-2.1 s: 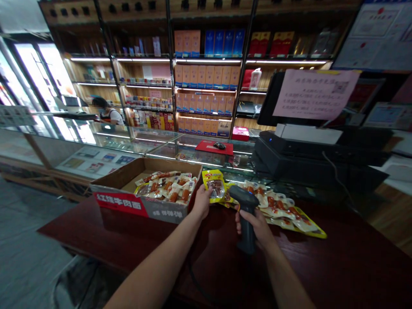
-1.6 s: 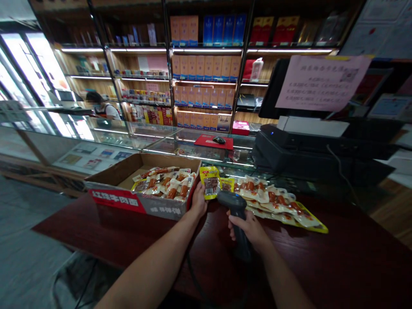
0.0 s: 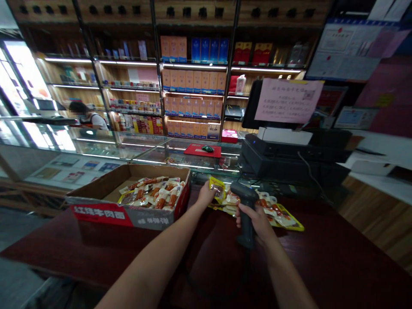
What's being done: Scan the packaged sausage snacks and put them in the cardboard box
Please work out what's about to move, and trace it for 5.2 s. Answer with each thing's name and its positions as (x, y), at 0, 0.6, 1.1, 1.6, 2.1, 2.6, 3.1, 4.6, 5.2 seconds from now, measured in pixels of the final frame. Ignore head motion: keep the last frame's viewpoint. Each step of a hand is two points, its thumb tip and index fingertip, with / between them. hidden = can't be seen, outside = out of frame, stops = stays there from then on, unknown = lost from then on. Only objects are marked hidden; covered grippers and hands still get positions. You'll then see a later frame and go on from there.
black handheld barcode scanner: (247, 208) (239, 212) (226, 211) (227, 213) (228, 215) (227, 216) (228, 216) (258, 211) (235, 209)
small yellow snack packet: (218, 188) (208, 190) (208, 190) (208, 190) (208, 190) (208, 190) (208, 190) hidden hidden
packaged sausage snack: hidden hidden (167, 188) (173, 170) (199, 199) (201, 200) (201, 200) (222, 189) hidden
left hand: (217, 191)/(215, 184) (202, 178)/(200, 174) (163, 206)/(162, 202) (181, 172)/(177, 172) (203, 201)/(199, 195) (203, 203)/(200, 197) (203, 203)/(200, 197) (224, 193)/(223, 186) (173, 202)/(171, 198)
right hand: (238, 203)/(238, 207) (230, 206)/(231, 209) (217, 207)/(217, 209) (218, 209)/(219, 210) (220, 211)/(221, 212) (219, 213)/(220, 213) (220, 212)/(220, 213) (250, 203)/(249, 208) (226, 204)/(227, 208)

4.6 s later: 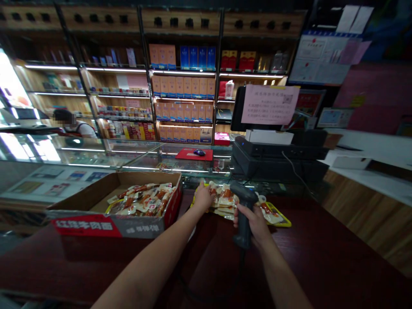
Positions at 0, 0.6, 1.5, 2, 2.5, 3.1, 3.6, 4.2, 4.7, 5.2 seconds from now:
black handheld barcode scanner: (245, 210) (223, 211) (220, 212) (219, 219) (219, 220) (228, 213) (252, 210) (254, 213) (229, 212) (223, 213)
packaged sausage snack: hidden (161, 198) (194, 203) (197, 209) (196, 209) (196, 206) (215, 183) (214, 191) hidden hidden
left hand: (215, 196)/(214, 189) (164, 208)/(162, 205) (197, 203)/(197, 196) (199, 210)/(199, 202) (198, 209)/(198, 203) (201, 210)/(200, 199) (217, 187)/(215, 182) (217, 189)/(214, 189) (162, 198)/(160, 194) (166, 183)/(162, 183)
right hand: (237, 203)/(237, 208) (214, 206)/(216, 210) (213, 209)/(214, 209) (210, 215)/(212, 215) (210, 216)/(211, 218) (221, 207)/(221, 212) (243, 202)/(244, 207) (245, 206)/(246, 211) (220, 207)/(222, 212) (214, 208)/(216, 210)

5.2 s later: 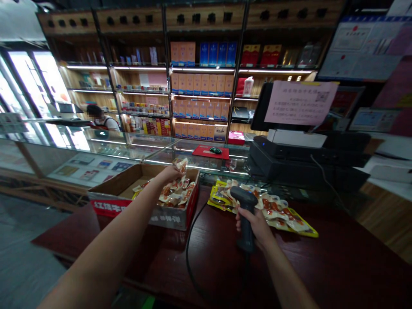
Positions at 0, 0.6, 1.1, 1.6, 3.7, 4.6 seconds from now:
black handheld barcode scanner: (247, 214) (244, 214) (235, 228) (234, 228) (249, 215) (240, 215)
packaged sausage snack: (180, 168) (212, 196) (208, 196) (208, 195) hidden hidden
left hand: (186, 177)/(182, 177) (207, 189)/(216, 192) (203, 190)/(213, 192) (203, 189)/(212, 195) (179, 184)/(176, 182) (195, 174)/(191, 173)
right hand: (237, 208)/(238, 210) (237, 210)/(236, 211) (227, 227)/(227, 225) (226, 228)/(226, 227) (240, 208)/(239, 212) (232, 209)/(232, 210)

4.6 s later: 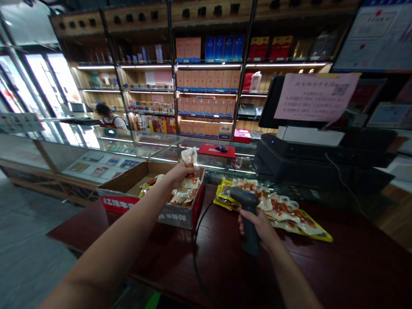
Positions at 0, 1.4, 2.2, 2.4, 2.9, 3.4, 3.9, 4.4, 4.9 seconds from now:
black handheld barcode scanner: (248, 215) (250, 220) (257, 216) (270, 213) (316, 229) (305, 229) (251, 219) (241, 215) (247, 216)
packaged sausage snack: (190, 167) (219, 202) (222, 196) (234, 192) (263, 188) (260, 193) hidden hidden hidden
left hand: (202, 172)/(197, 171) (221, 207)/(219, 200) (226, 203)/(222, 194) (236, 196)/(227, 183) (263, 192)/(262, 187) (263, 192)/(256, 190) (179, 180)/(180, 173) (177, 183)/(176, 176) (181, 170)/(179, 165)
right hand: (240, 209)/(239, 210) (241, 214)/(241, 215) (249, 209)/(249, 214) (261, 204)/(261, 212) (301, 218)/(302, 224) (292, 217)/(292, 223) (241, 211)/(244, 217) (232, 209)/(234, 212) (238, 211)/(239, 212)

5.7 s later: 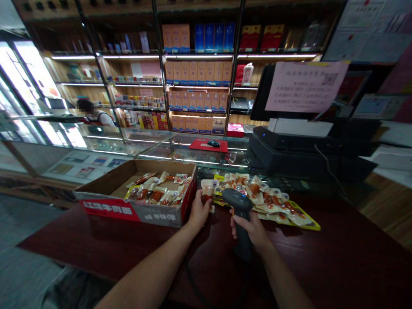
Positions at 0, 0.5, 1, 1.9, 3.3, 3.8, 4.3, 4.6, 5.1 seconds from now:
black handheld barcode scanner: (241, 218) (242, 218) (243, 217) (286, 210) (231, 212) (233, 211) (237, 210) (236, 210) (233, 212)
packaged sausage snack: (207, 194) (209, 194) (207, 195) (244, 179) hidden hidden hidden hidden hidden
packaged sausage snack: (180, 179) (180, 179) (180, 179) (180, 179) hidden (171, 165) (197, 185) (207, 203) (202, 199)
left hand: (210, 199)/(207, 192) (210, 199)/(206, 191) (210, 199)/(206, 191) (245, 181)/(244, 179) unknown
right hand: (233, 215)/(231, 213) (234, 214)/(233, 214) (235, 213)/(233, 211) (275, 202)/(272, 204) (224, 209)/(224, 209) (226, 208)/(226, 211) (229, 208)/(227, 206) (229, 208)/(227, 206) (224, 211)/(224, 210)

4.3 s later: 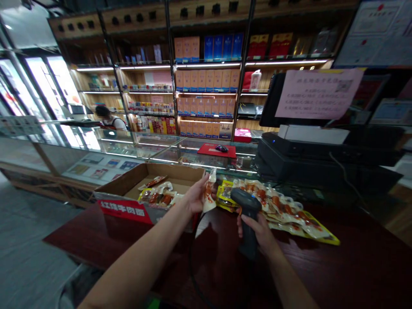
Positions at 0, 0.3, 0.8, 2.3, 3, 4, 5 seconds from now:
black handheld barcode scanner: (248, 217) (248, 217) (244, 220) (320, 225) (301, 227) (245, 218) (245, 220)
packaged sausage snack: (209, 191) (218, 209) (213, 204) (270, 190) (258, 191) hidden hidden
packaged sausage snack: (192, 193) (192, 193) (192, 193) hidden hidden (192, 191) (195, 180)
left hand: (207, 172)/(216, 185) (219, 194)/(217, 199) (214, 204)/(212, 199) (273, 195)/(267, 179) (256, 185)/(252, 181) (193, 196)/(191, 191) (201, 177)/(201, 178)
right hand: (241, 214)/(238, 213) (241, 215)/(238, 213) (235, 218)/(235, 217) (307, 215)/(305, 218) (287, 217)/(287, 223) (237, 215)/(236, 215) (237, 218)/(236, 216)

